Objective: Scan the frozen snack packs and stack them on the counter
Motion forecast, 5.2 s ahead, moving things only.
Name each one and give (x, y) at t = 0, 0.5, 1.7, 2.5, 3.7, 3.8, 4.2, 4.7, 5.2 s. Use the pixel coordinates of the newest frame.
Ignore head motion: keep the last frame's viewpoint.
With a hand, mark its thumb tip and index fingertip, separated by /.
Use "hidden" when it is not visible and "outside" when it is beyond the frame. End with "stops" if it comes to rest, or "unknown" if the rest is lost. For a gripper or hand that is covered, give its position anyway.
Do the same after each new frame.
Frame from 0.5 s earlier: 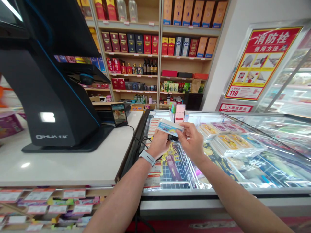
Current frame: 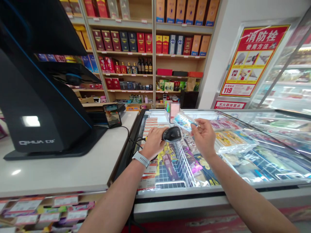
blue and white snack pack: (185, 122) (185, 124) (183, 130) (184, 131) (185, 132) (184, 131) (185, 131) (184, 133) (183, 133)
right hand: (191, 125)/(195, 123) (192, 126)/(194, 124) (187, 137)/(186, 129) (186, 138)/(190, 131) (188, 130)/(188, 134) (189, 130)/(187, 131) (191, 132)/(188, 128) (180, 137)/(182, 130) (180, 136)/(181, 133)

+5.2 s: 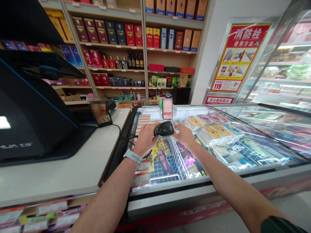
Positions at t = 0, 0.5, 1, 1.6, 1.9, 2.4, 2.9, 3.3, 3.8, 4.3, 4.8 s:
blue and white snack pack: (176, 129) (180, 124) (177, 127) (178, 122) (178, 120) (182, 115) stops
right hand: (173, 131)/(174, 128) (182, 126)/(182, 124) (180, 132)/(180, 132) (183, 125)/(181, 126) (183, 123)/(183, 122) (186, 120)/(186, 118) stops

